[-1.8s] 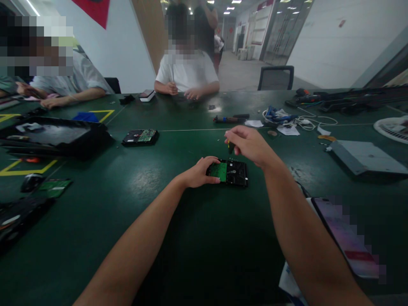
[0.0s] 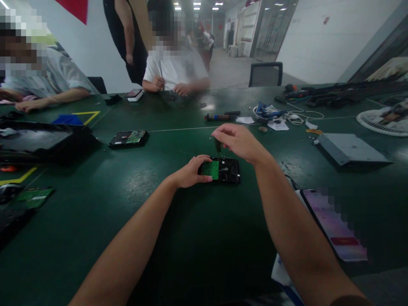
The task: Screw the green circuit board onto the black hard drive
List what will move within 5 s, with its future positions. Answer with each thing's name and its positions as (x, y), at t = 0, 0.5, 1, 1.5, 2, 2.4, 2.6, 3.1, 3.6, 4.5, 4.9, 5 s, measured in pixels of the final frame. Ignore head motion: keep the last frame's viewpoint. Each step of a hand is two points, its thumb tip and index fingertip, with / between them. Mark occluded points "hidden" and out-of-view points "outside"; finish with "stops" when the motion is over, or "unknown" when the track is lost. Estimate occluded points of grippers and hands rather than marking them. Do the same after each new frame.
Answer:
yellow and black screwdriver: (217, 144) (220, 142) (219, 146) (219, 144) (219, 146) (236, 133) (240, 133) (231, 150) (228, 151) (237, 147) (242, 147) (245, 145)
black hard drive with green circuit board: (220, 170) (220, 171) (220, 171) (220, 171) (219, 170) (220, 170) (219, 172) (200, 175) (192, 169) stops
left hand: (212, 180)/(214, 160) (212, 180)/(214, 160) (211, 179)/(214, 160) (211, 180)/(214, 160) (211, 179)/(214, 160) (211, 179)/(214, 160) (211, 182)/(214, 162) (191, 187)/(191, 167) (186, 181)/(184, 163) stops
right hand: (214, 133)/(214, 138) (218, 127)/(215, 133) (212, 133)/(219, 137) (215, 130)/(215, 135) (210, 133)/(215, 137) (231, 107)/(231, 116) (236, 111)/(233, 118) (225, 155)/(227, 153) (223, 155)/(223, 155) (234, 150)/(234, 150) (237, 152)/(237, 152) (240, 150)/(239, 150)

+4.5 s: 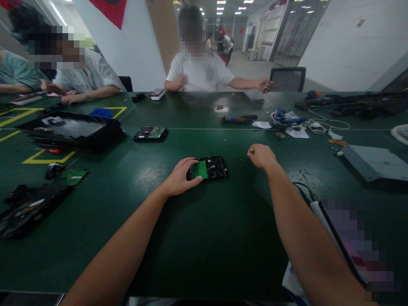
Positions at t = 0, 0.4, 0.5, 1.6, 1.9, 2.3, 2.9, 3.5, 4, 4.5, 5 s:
yellow and black screwdriver: (252, 151) (258, 152) (260, 150) (255, 152) (254, 152) (252, 154) (252, 150) (243, 154) (248, 152) (244, 155) (253, 151)
left hand: (202, 178)/(200, 161) (201, 178)/(200, 161) (201, 178)/(200, 160) (184, 156)/(188, 161) (181, 156)/(187, 161) (184, 156)/(187, 161) (186, 159)/(186, 170) stops
right hand: (249, 154)/(248, 154) (251, 156)/(251, 156) (255, 154)/(254, 154) (250, 155)/(249, 155) (250, 157)/(248, 156) (247, 159)/(246, 158) (246, 152)/(247, 153) (239, 159)/(239, 159) (243, 155)/(243, 156) (241, 158)/(240, 158) (247, 156)/(247, 156)

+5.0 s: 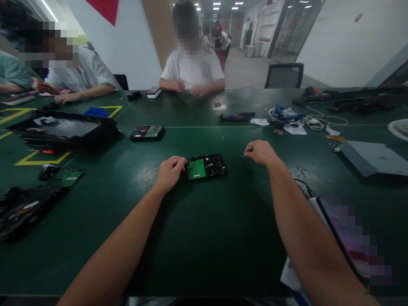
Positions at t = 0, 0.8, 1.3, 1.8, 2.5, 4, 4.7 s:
yellow and black screwdriver: (251, 149) (249, 148) (241, 145) (225, 154) (222, 158) (228, 138) (227, 140)
black hard drive with green circuit board: (206, 167) (206, 167) (221, 170) (227, 171) stops
left hand: (184, 159)/(184, 169) (201, 182)/(197, 159) (215, 184)/(215, 160) (220, 182)/(220, 159) stops
right hand: (245, 153)/(245, 153) (242, 152)/(244, 153) (235, 151)/(235, 151) (222, 158)/(219, 159) (219, 163)/(217, 164) (219, 143)/(221, 140) (219, 143)/(221, 140)

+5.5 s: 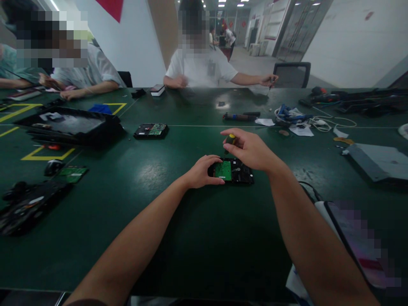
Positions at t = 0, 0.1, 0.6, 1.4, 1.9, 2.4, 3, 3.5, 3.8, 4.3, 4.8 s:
right hand: (225, 146)/(219, 135) (225, 144)/(220, 134) (226, 145)/(224, 137) (224, 144)/(225, 140) (225, 138)/(223, 138) (229, 132)/(221, 135) (229, 131)/(222, 139) (226, 133)/(225, 139) stops

